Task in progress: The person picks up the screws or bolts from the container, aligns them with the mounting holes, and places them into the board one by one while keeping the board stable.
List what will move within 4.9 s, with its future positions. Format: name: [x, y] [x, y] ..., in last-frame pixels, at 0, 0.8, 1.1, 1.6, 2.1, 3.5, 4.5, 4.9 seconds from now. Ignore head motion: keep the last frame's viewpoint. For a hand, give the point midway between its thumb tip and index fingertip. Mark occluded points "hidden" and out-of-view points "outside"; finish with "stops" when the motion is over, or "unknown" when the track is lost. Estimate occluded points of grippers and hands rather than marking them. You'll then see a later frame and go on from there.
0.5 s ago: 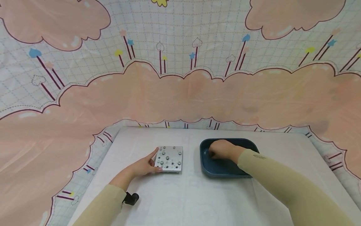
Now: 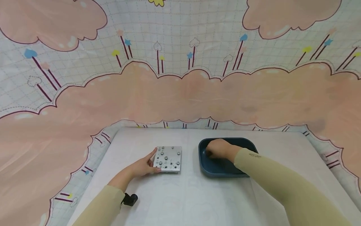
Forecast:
small silver screw: hidden [206, 146] [198, 145] [174, 149] [159, 155] [158, 157] stops
right hand: [205, 156] [202, 147] [193, 145] [171, 149] [155, 154] [154, 158] [185, 148] [208, 148]

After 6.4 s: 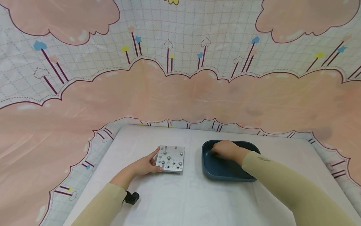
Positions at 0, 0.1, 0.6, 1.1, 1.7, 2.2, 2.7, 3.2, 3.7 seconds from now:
small silver screw: hidden hidden hidden hidden [214, 151] [204, 151] [183, 155] [173, 162] [174, 164]
right hand: [210, 155] [209, 156] [210, 157] [211, 157] [209, 150] [199, 150] [179, 156] [169, 162] [169, 163]

